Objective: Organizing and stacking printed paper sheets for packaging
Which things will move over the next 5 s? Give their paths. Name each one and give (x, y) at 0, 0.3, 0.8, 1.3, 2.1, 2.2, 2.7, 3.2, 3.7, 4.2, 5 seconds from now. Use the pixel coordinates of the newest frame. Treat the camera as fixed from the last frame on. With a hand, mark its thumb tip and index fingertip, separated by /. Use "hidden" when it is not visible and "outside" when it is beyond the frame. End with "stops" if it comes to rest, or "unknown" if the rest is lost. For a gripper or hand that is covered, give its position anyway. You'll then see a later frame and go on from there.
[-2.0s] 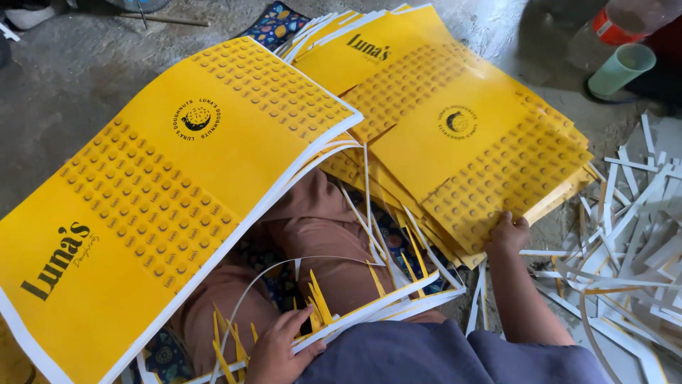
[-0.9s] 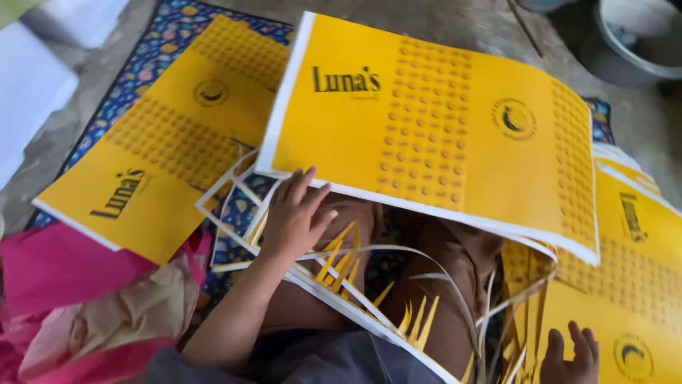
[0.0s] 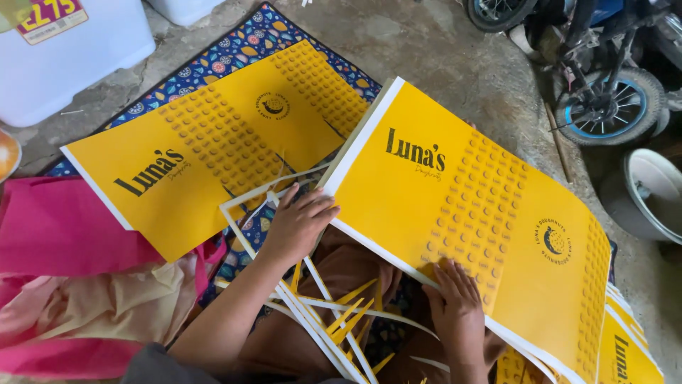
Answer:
yellow printed Luna's sheet: (485, 213) (483, 210) (485, 210) (487, 209) (526, 201) (522, 199) (475, 228) (486, 247) (490, 248) (489, 252) (486, 253)
left hand: (319, 219)/(338, 212) (323, 219)/(343, 210) (348, 207)/(355, 208) (350, 205)/(361, 206) (339, 196)/(332, 160) (316, 188)/(330, 162) (336, 232)/(329, 203) (366, 259)/(361, 240) (360, 254)/(358, 260) (340, 208)/(341, 222) (345, 209)/(350, 222)
right hand: (426, 288)/(436, 267) (431, 289)/(439, 266) (431, 289)/(440, 266) (445, 286)/(438, 265) (549, 295)/(535, 292) (532, 294)/(520, 302) (472, 334)/(469, 322) (470, 264)/(482, 237) (468, 267)/(479, 241) (486, 272)/(483, 261) (476, 271)/(485, 248)

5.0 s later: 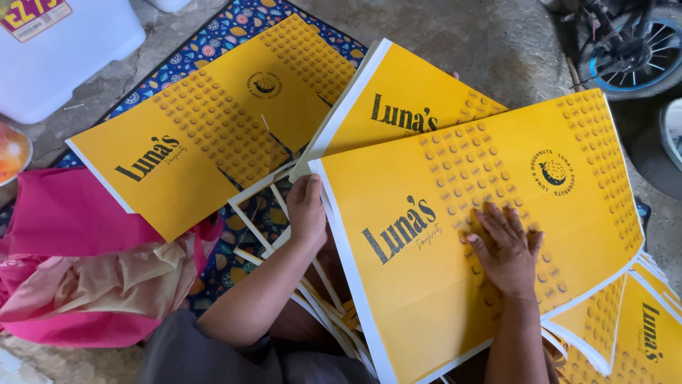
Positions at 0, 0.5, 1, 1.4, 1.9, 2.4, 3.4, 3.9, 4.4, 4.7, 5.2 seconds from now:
yellow printed Luna's sheet: (485, 219) (483, 215) (501, 222) (499, 223) (506, 219) (518, 217) (531, 212) (529, 215) (530, 216) (533, 213) (527, 211)
white paper trim strip: hidden hidden hidden hidden hidden (312, 184) (372, 183) (367, 185) (369, 188) (371, 188) (360, 188)
left hand: (319, 176)/(325, 189) (318, 177)/(321, 187) (282, 169)/(292, 167) (351, 220)/(349, 229) (344, 222)/(343, 228) (342, 233)/(338, 250) (352, 224)/(339, 208) (356, 238)/(343, 217) (354, 239)/(346, 221) (355, 237)/(347, 224) (347, 227)/(347, 232)
right hand: (469, 236)/(479, 212) (469, 232)/(478, 210) (481, 223)/(491, 206) (483, 223)/(491, 205) (486, 220)/(495, 206) (499, 221)/(502, 207) (466, 248)/(474, 226) (447, 231)/(460, 206) (452, 224)/(464, 205) (452, 223)/(464, 205) (425, 232)/(430, 207)

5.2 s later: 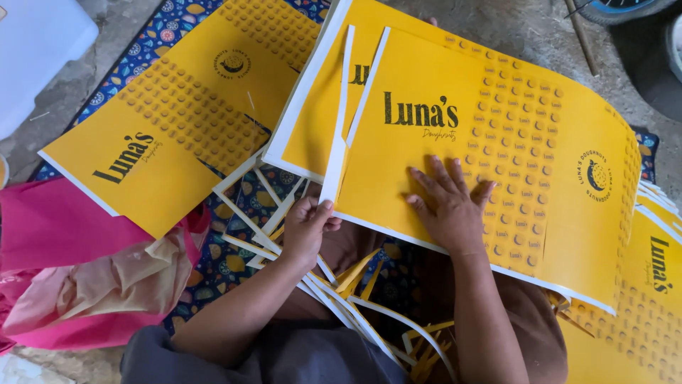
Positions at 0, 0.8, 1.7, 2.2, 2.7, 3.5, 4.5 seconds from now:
yellow printed Luna's sheet: (511, 160) (519, 175) (531, 189) (527, 185) (493, 168) (489, 171) (434, 156)
white paper trim strip: (337, 160) (316, 208) (388, 229) (399, 236) (381, 253) (408, 271) (412, 266)
left hand: (328, 202)/(329, 207) (317, 218)/(305, 202) (478, 159)/(481, 137) (476, 153)/(475, 126) (438, 138)/(439, 113) (435, 140)/(437, 115) (520, 213)/(525, 175)
right hand: (408, 196)/(411, 170) (416, 251)/(398, 252) (432, 252)/(414, 258) (463, 258)/(430, 264) (443, 263)/(431, 271) (463, 280)/(439, 295) (463, 276)/(450, 282)

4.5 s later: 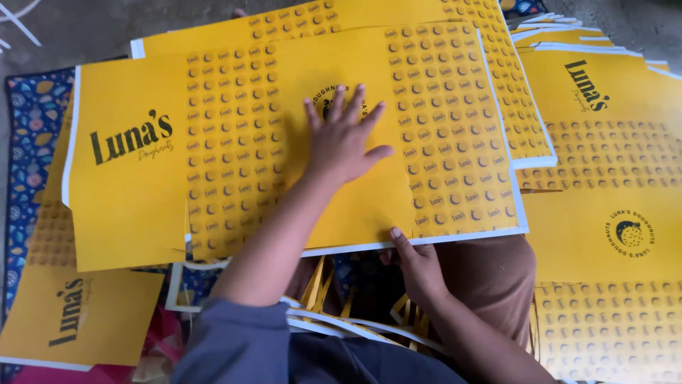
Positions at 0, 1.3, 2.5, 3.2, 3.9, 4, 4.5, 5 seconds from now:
yellow printed Luna's sheet: (293, 144) (256, 146) (236, 143) (227, 141) (224, 142) (224, 143) (222, 145) (221, 148)
white paper trim strip: (346, 249) (349, 256) (308, 255) (270, 282) (271, 284) (273, 283) (272, 294) (276, 291)
left hand: (394, 147)/(382, 107) (352, 135)/(340, 94) (311, 120)/(296, 111) (343, 164)/(329, 112) (342, 163)/(328, 112) (342, 163)/(327, 113) (342, 166)/(328, 114) (340, 170)/(326, 117)
right hand: (393, 229)/(390, 239) (394, 241)/(384, 249) (399, 239)/(392, 254) (362, 260)/(362, 275) (360, 259)/(353, 266) (361, 259)/(362, 276) (363, 261)/(373, 281) (378, 255)/(366, 269)

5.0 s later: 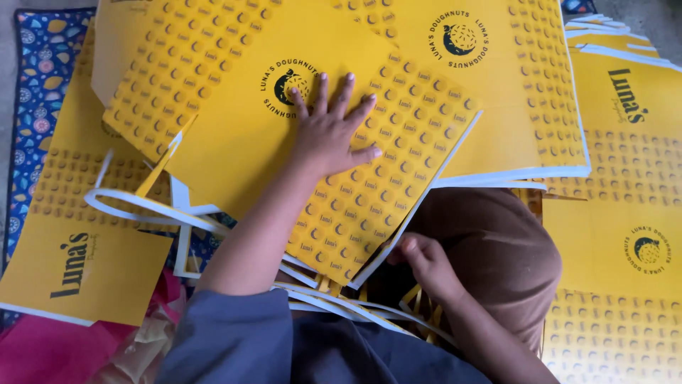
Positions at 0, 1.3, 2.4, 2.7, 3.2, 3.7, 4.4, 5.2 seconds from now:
yellow printed Luna's sheet: (261, 112) (274, 108) (278, 106) (278, 103) (267, 94) (265, 107) (280, 141) outside
white paper trim strip: (298, 267) (353, 286) (370, 290) (366, 286) (352, 271) (353, 264) (373, 329) hidden
left hand: (382, 150)/(372, 93) (378, 169)/(374, 119) (373, 171)/(377, 124) (372, 174)/(376, 127) (388, 132)/(378, 81) (396, 89)/(360, 50) (377, 238)/(382, 190) (466, 321)/(498, 302)
right hand: (408, 242)/(389, 255) (402, 217)/(397, 239) (455, 204)/(434, 216) (463, 185)/(449, 194) (473, 216)/(412, 199) (410, 234)/(403, 231) (541, 351)/(565, 320) (598, 323)/(600, 314)

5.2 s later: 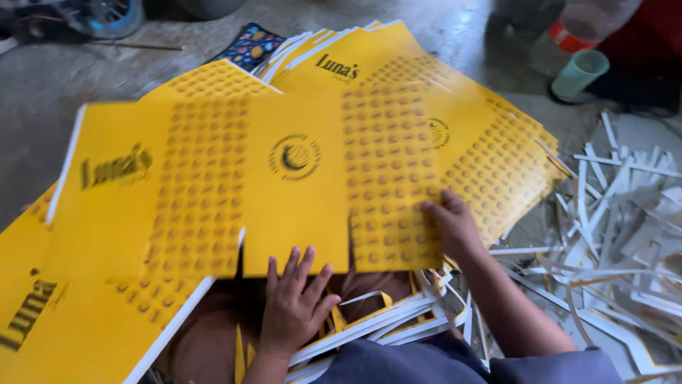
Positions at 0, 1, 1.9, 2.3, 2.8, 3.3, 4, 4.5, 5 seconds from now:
yellow printed Luna's sheet: (261, 183) (176, 168) stops
yellow printed Luna's sheet: (91, 304) (91, 304) (91, 304) (48, 266) (48, 261) outside outside outside (22, 316)
left hand: (339, 297)/(331, 267) (250, 255)/(230, 238) (142, 355)/(95, 350) (147, 360)/(119, 345) (147, 366)/(120, 347) (95, 368)/outside outside outside outside
right hand: (425, 206)/(422, 199) (451, 213)/(484, 198) (316, 152)/(306, 141) (206, 291)/(169, 274) (209, 270)/(175, 276) (166, 274)/(158, 274) (163, 264)/(162, 288) (193, 309)/(191, 327) (217, 206)/(199, 225)

